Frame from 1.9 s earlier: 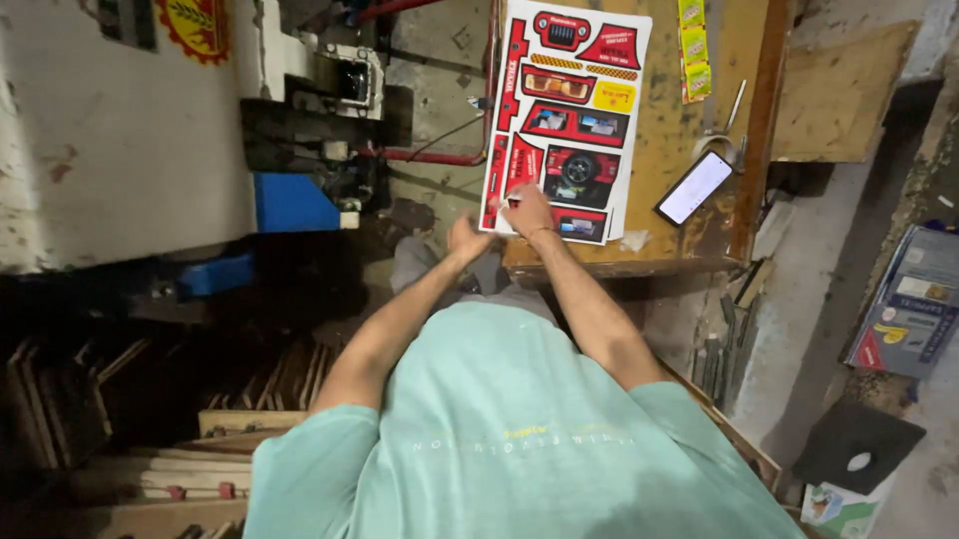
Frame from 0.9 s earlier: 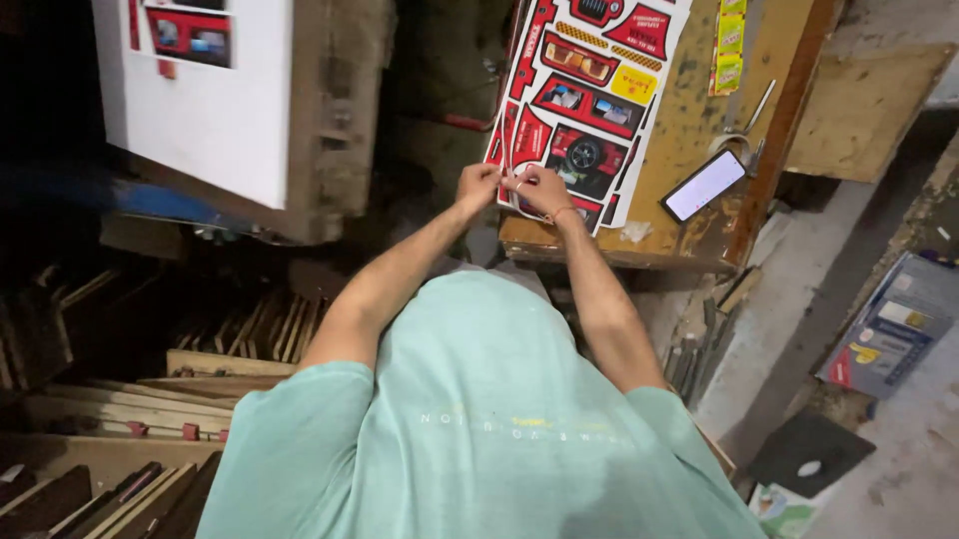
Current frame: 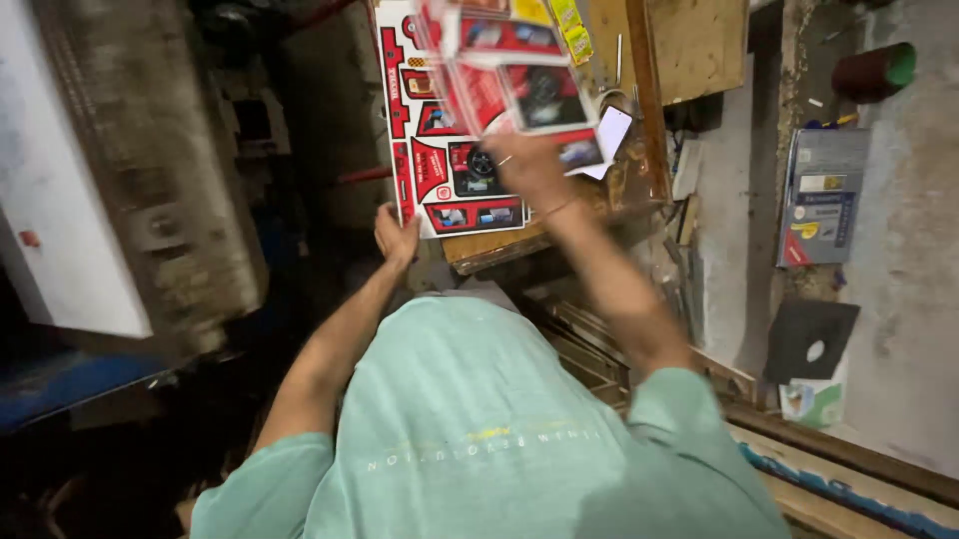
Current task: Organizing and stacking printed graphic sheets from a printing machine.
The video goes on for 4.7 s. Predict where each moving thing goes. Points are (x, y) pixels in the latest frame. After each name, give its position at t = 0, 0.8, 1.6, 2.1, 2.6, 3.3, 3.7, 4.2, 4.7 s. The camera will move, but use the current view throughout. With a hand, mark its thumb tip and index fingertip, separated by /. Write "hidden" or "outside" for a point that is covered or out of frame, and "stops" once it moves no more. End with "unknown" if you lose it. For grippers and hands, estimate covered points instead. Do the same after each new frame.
red car sticker sheet: (512, 67) (430, 134) outside outside outside hidden hidden hidden hidden
red car sticker sheet: hidden (449, 77) (449, 77) (449, 77) (463, 110) (450, 108) (361, 112) (66, 73) (53, 93)
left hand: (417, 213)/(400, 208) (398, 243)/(395, 232) (98, 225)/(86, 218) (88, 191)/(80, 196) outside (429, 193)/(417, 185) (322, 186)/(313, 170) (76, 216)/(70, 217) (90, 230)/(80, 234)
right hand: (493, 143)/(486, 137) (477, 215)/(475, 194) (247, 150)/(240, 115) (218, 120)/(217, 102) (371, 205)/(413, 184) (460, 188)/(470, 175) (438, 179)/(416, 154) (210, 149)/(209, 119) (203, 124)/(203, 119)

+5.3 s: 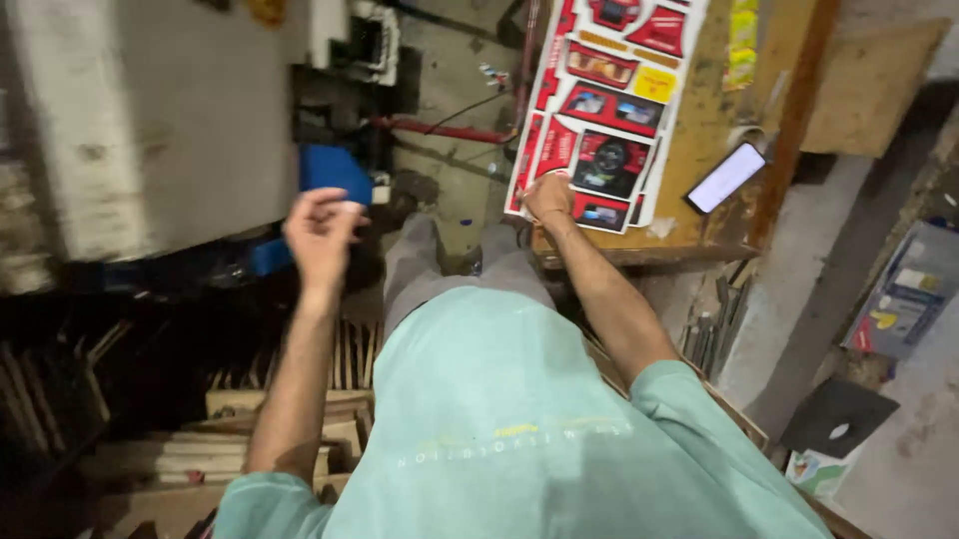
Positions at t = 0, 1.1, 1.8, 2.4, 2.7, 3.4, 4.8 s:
red car sticker sheet: (607, 108) outside outside hidden hidden hidden hidden
red car sticker sheet: hidden (580, 98) (580, 98) (560, 100) (537, 94) (504, 73) hidden
left hand: (353, 205)/(342, 193) (314, 171)/(307, 156) (206, 111)/(197, 109) (296, 197)/(281, 183) (482, 230)/(480, 209) (464, 167)/(458, 150) (230, 188)/(216, 173)
right hand: (518, 192)/(534, 194) (485, 154)/(473, 118) (374, 68)/(365, 46) (481, 192)/(505, 183) (479, 189)/(490, 185) (561, 153)/(549, 120) (487, 185)/(524, 180)

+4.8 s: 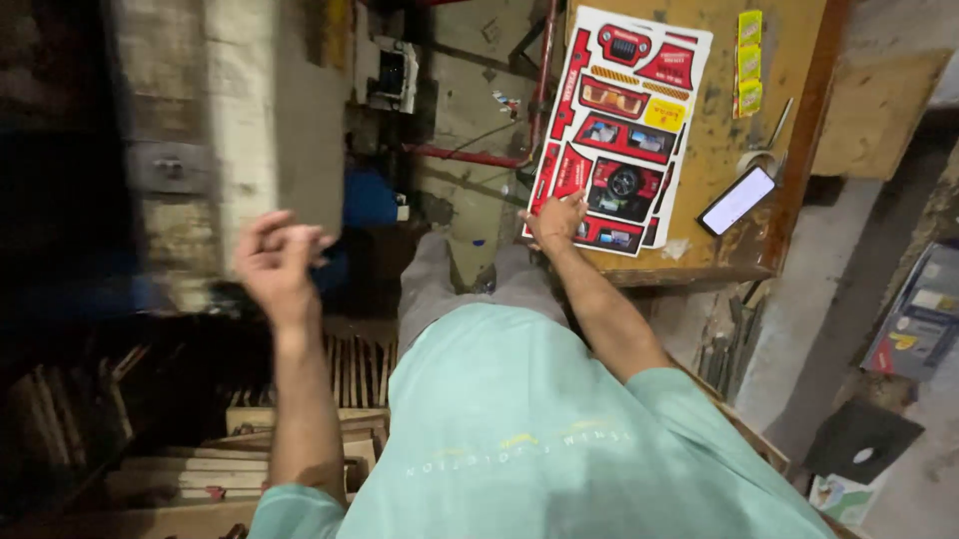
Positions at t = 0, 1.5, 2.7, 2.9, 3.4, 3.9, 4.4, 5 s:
red car sticker sheet: (617, 135) (593, 129) (592, 126) (595, 126) (596, 121) (595, 124) (595, 122) (663, 111)
left hand: (305, 226)/(292, 213) (507, 215)/(513, 217) (496, 191)/(517, 211) (498, 194)/(514, 207) (524, 198)/(538, 204) (538, 199)/(544, 204) (532, 204)/(508, 179) (558, 207)/(547, 176)
right hand: (519, 212)/(554, 206) (538, 242)/(557, 212) (537, 234)/(558, 213) (534, 230)/(556, 214) (527, 189)/(543, 194) (531, 186)/(551, 197) (547, 189)/(551, 193) (596, 167)/(603, 165)

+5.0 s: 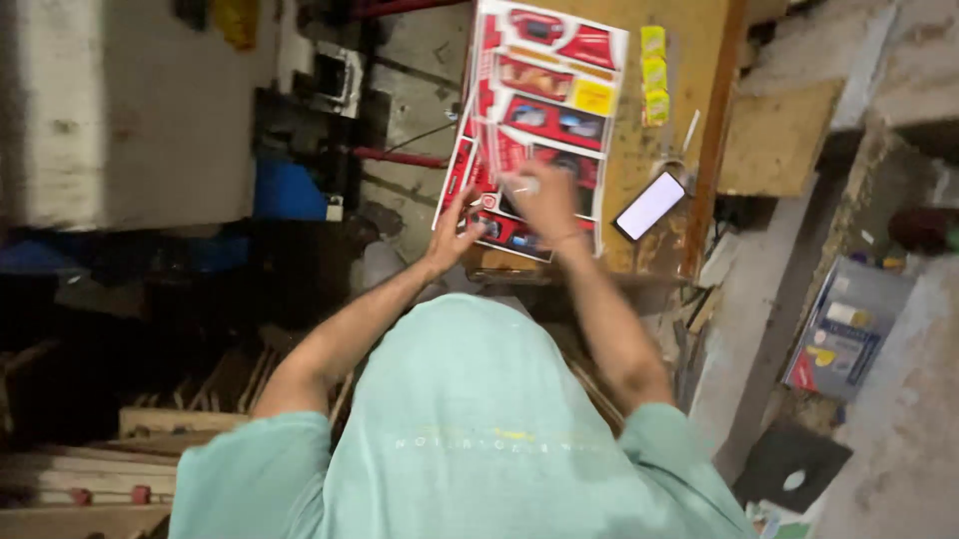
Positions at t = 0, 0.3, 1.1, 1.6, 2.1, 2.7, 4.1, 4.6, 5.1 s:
red car sticker sheet: (547, 120) (509, 138) (322, 22) outside outside stops
red car sticker sheet: hidden (568, 130) (568, 130) (568, 130) (568, 130) (543, 138) (571, 151) (466, 171) (490, 174)
left hand: (475, 218)/(467, 185) (452, 221)/(454, 214) (222, 174)/(214, 146) (112, 84)/(105, 87) (26, 216)/(7, 147) (430, 223)/(413, 214) (484, 238)/(473, 200) (370, 259)/(367, 249) (389, 248)/(386, 244)
right hand: (506, 178)/(516, 177) (504, 213)/(513, 195) (424, 161)/(418, 121) (295, 71)/(296, 47) (361, 84)/(362, 70) (500, 249)/(527, 219) unknown

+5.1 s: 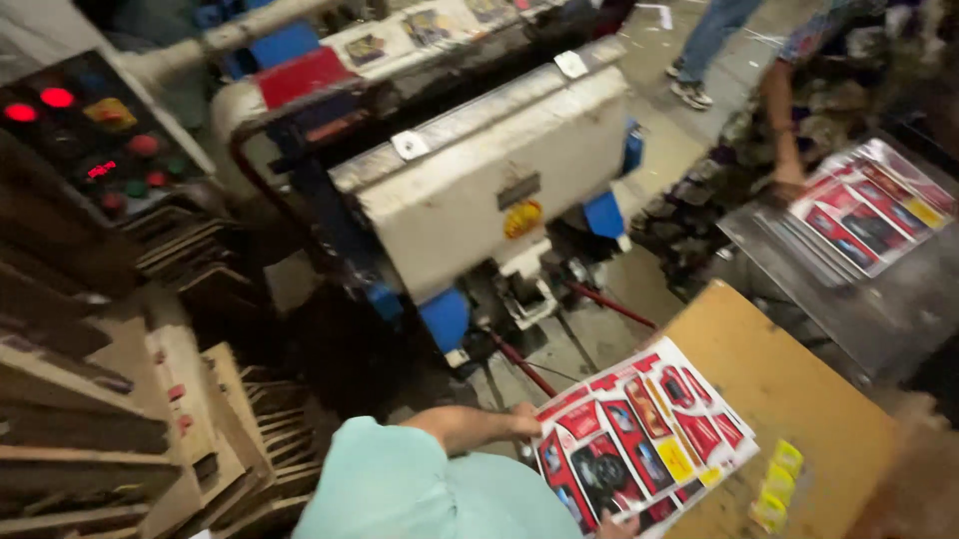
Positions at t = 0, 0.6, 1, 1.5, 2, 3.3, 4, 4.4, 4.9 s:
red car sticker sheet: (637, 446) (650, 452) (602, 289) (522, 205) (477, 197) (477, 197) (477, 197) hidden hidden
red car sticker sheet: hidden (679, 456) (679, 456) (679, 456) (679, 456) (643, 394) (502, 187) (469, 152) (469, 152)
red car sticker sheet: hidden hidden hidden hidden hidden (667, 453) (667, 453) (667, 453) (633, 424)
left hand: (545, 432)/(543, 428) (601, 458)/(609, 444) (505, 331)/(510, 313) (452, 239)/(443, 233) (434, 261)/(431, 244) (593, 408)/(604, 391) (440, 235)/(435, 228) (415, 225)/(409, 212) (530, 412)/(528, 398)
right hand: (602, 505)/(634, 507) (622, 511)/(637, 493) (606, 388)/(613, 367) (546, 282)/(561, 276) (620, 397)/(640, 390) (615, 475)/(616, 445) (536, 284)/(548, 275) (592, 334)/(603, 328) (559, 465)/(597, 479)

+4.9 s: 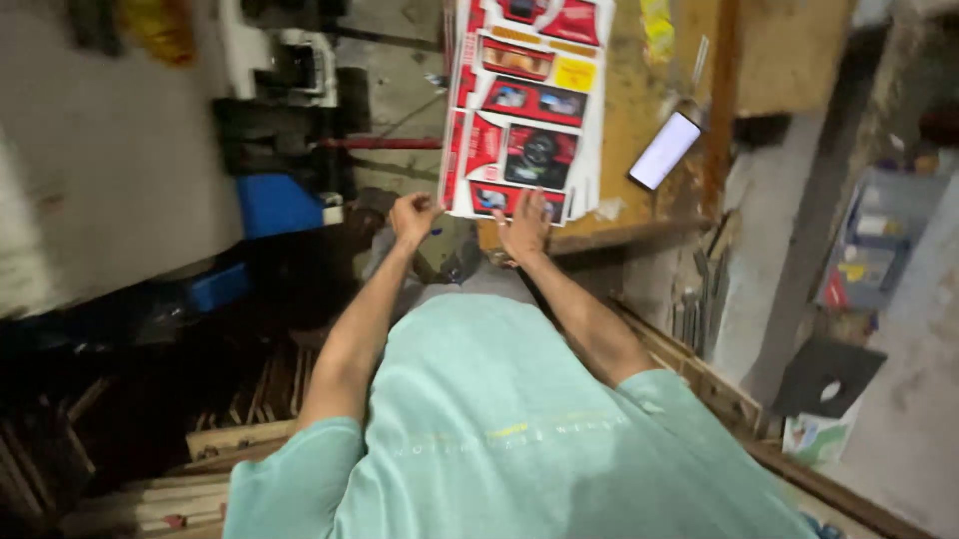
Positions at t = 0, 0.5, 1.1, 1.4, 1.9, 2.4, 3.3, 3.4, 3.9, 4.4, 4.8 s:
red car sticker sheet: (524, 102) (502, 100) (353, 27) (209, 24) (219, 61) (219, 61) (219, 61) (219, 61) (219, 61) hidden hidden
red car sticker sheet: hidden hidden (510, 117) (510, 117) (510, 117) (535, 97) (470, 98) (416, 55) (172, 12) (165, 52) hidden
left hand: (439, 207)/(427, 197) (460, 193)/(454, 187) (256, 195)/(245, 184) (143, 157)/(135, 161) (159, 172)/(156, 175) (274, 217)/(260, 205) (429, 171)/(423, 151) (346, 179)/(339, 159) (132, 153)/(122, 150) (129, 182)/(111, 177) (159, 224)/(139, 214)
right hand: (499, 214)/(533, 191) (522, 214)/(536, 184) (438, 159)/(426, 130) (305, 112)/(306, 86) (359, 95)/(362, 89) (461, 188)/(479, 186) (520, 166)/(506, 137) (486, 160)/(469, 123) (283, 90)/(282, 65) (359, 72)/(366, 69) (442, 188)/(468, 181)

